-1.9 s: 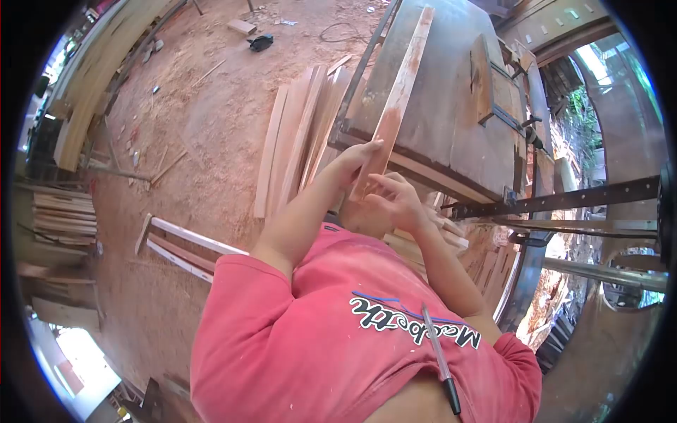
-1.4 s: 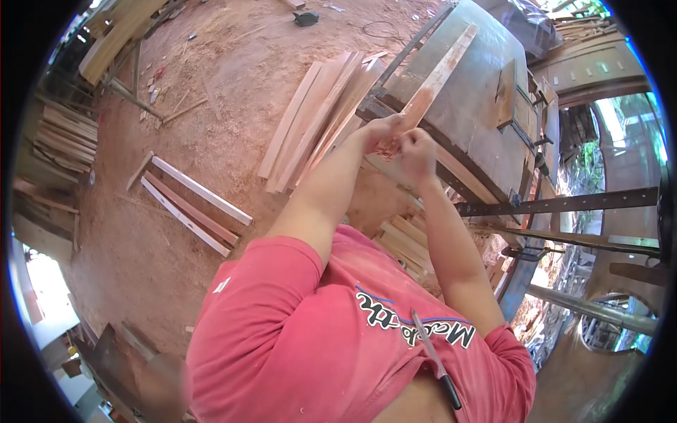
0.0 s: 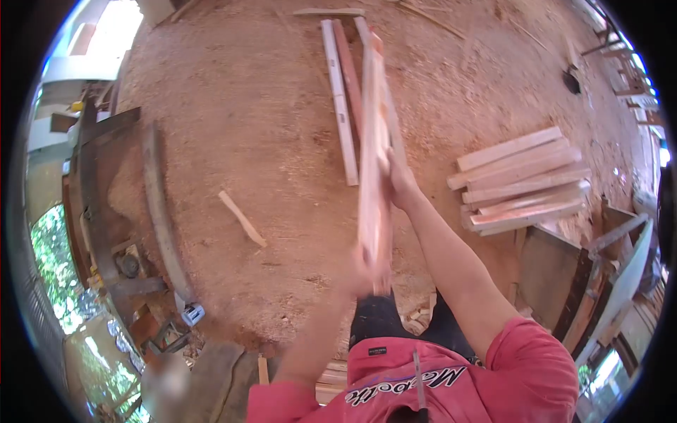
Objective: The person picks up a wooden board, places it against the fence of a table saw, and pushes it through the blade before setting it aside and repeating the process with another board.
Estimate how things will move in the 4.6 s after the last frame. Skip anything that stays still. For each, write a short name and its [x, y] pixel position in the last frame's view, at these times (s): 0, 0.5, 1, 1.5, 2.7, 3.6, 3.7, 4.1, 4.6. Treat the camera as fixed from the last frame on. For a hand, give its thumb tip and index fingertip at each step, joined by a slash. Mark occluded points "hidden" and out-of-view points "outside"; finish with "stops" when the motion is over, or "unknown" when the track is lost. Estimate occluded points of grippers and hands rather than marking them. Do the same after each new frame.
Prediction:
reddish wooden board with pale edge: [373, 159] [374, 97] [402, 105] [402, 105] [402, 105] [402, 105] [402, 105] [402, 105] hidden
pale wooden board with mortise slots: [529, 219] [529, 219] [529, 219] [533, 221] [608, 239] [641, 259] [642, 273] [634, 309] [623, 329]
left hand: [385, 262]/[368, 253] [407, 158]/[387, 154] [458, 251]/[448, 243] [490, 230]/[491, 240] [526, 269]/[541, 270] [587, 331]/[592, 325] [597, 338]/[604, 330] [614, 344]/[618, 338] [614, 350]/[617, 345]
right hand: [388, 155]/[379, 161] [486, 269]/[483, 270] [491, 244]/[487, 244] [531, 252]/[520, 251] [635, 280]/[633, 269] unknown

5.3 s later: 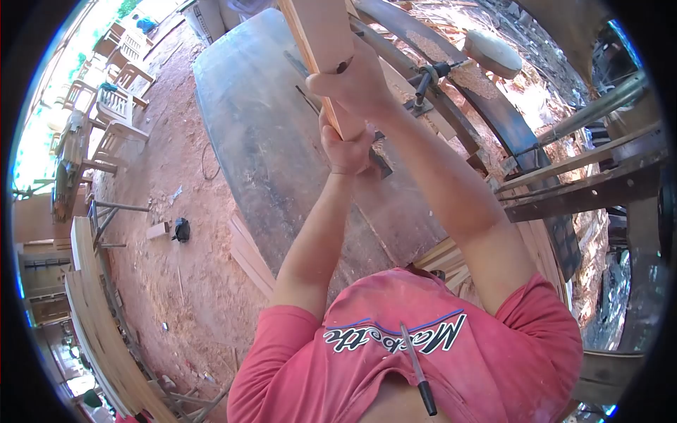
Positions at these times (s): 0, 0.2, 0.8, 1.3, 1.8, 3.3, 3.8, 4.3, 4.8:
pale wooden board with mortise slots: [327, 48] [322, 45] [320, 55] [310, 43] [301, 37] [288, 22] [274, 11] [243, 15] [194, 93]
left hand: [371, 126]/[343, 106] [361, 115]/[337, 98] [360, 113]/[333, 95] [351, 100]/[329, 91] [344, 94]/[321, 88] [323, 76]/[302, 68] [307, 59]/[290, 54] [278, 55]/[270, 51] [254, 142]/[244, 132]
right hand: [313, 79]/[320, 52] [304, 68]/[312, 42] [299, 75]/[302, 52] [297, 61]/[302, 37] [293, 52]/[299, 34] [274, 41]/[279, 25] [260, 28]/[268, 17] [233, 29]/[240, 19] [188, 127]/[194, 102]

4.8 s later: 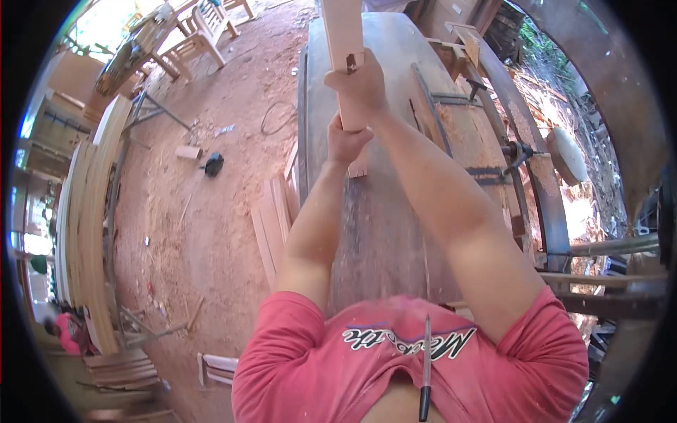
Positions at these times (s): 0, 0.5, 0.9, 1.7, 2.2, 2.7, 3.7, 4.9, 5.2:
pale wooden board with mortise slots: [346, 51] [339, 118] [351, 102] [324, 113] [276, 242] [239, 328] [370, 160] [500, 89] [497, 83]
left hand: [369, 129]/[362, 114] [366, 201]/[355, 182] [359, 234]/[350, 229] [300, 295]/[275, 282] [224, 389]/[205, 386] [149, 395]/[121, 342] [408, 184]/[379, 153] [478, 182]/[462, 158] [476, 185]/[460, 160]
right hand: [331, 77]/[345, 58] [311, 169]/[329, 138] [320, 158]/[339, 126] [297, 170]/[314, 159] [269, 226]/[265, 210] [243, 360]/[224, 340] [495, 231]/[496, 198] [529, 80]/[541, 26] [501, 104]/[511, 72]

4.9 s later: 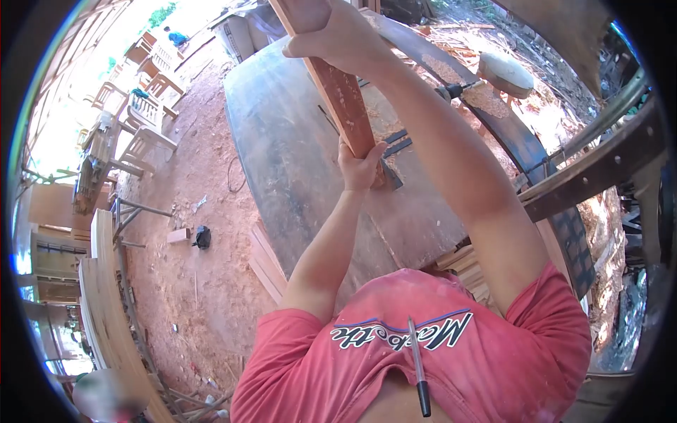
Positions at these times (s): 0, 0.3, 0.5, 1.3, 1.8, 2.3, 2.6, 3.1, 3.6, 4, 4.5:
pale wooden board with mortise slots: [326, 58] [330, 54] [333, 60] [323, 56] [325, 81] [326, 92] [326, 91] [313, 63] [311, 42] [311, 44] [301, 33]
left hand: [383, 142]/[360, 130] [385, 145]/[360, 133] [385, 147]/[360, 131] [365, 129]/[344, 114] [358, 116]/[338, 105] [353, 110]/[335, 102] [349, 106]/[333, 101] [345, 101]/[327, 93] [345, 101]/[325, 85] [344, 101]/[326, 88] [333, 87]/[318, 79]
right hand: [294, 43]/outside [302, 75]/[312, 42] [314, 88]/[320, 56] [312, 72]/[318, 50] [306, 60]/[312, 43] [301, 56]/[305, 41] [300, 54]/[305, 40] [296, 53]/[301, 37] [291, 53]/[298, 43] [290, 49]/[296, 39] [280, 42]/[286, 34]

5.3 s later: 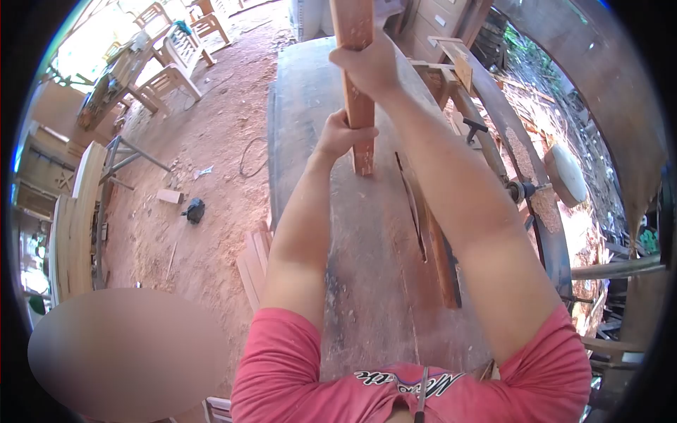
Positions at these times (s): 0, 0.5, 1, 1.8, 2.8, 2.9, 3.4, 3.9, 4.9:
pale wooden board with mortise slots: [354, 42] [258, 178] [298, 258] outside [370, 368] [370, 345] [375, 411] [368, 420] outside
left hand: [374, 132]/[367, 120] [325, 279]/[319, 255] [258, 367]/[259, 365] [301, 394]/[301, 393] outside outside outside outside outside
right hand: [334, 51]/[347, 37] [227, 249]/[242, 206] [271, 271]/[282, 223] unknown

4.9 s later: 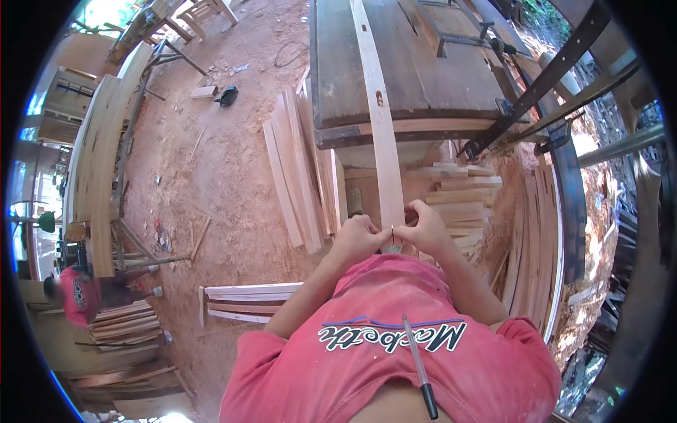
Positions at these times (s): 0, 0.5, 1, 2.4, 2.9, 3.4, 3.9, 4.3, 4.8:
pale wooden board with mortise slots: [381, 111] [379, 105] [376, 101] [379, 101] [380, 106] [384, 107] [351, 144] [313, 290] [324, 334]
left hand: [389, 232]/[373, 240] [390, 231]/[372, 235] [390, 232]/[373, 234] [392, 230]/[375, 234] [390, 230]/[374, 232] [400, 199]/[388, 206] [363, 249]/[355, 239] [321, 369]/[312, 351] [352, 414]/[345, 402]
right hand: [397, 229]/[404, 212] [396, 226]/[403, 212] [396, 224]/[402, 211] [398, 223]/[405, 209] [405, 222]/[406, 207] [410, 231]/[407, 220] [410, 258]/[408, 249] [332, 266]/[334, 258] [311, 301]/[318, 298]

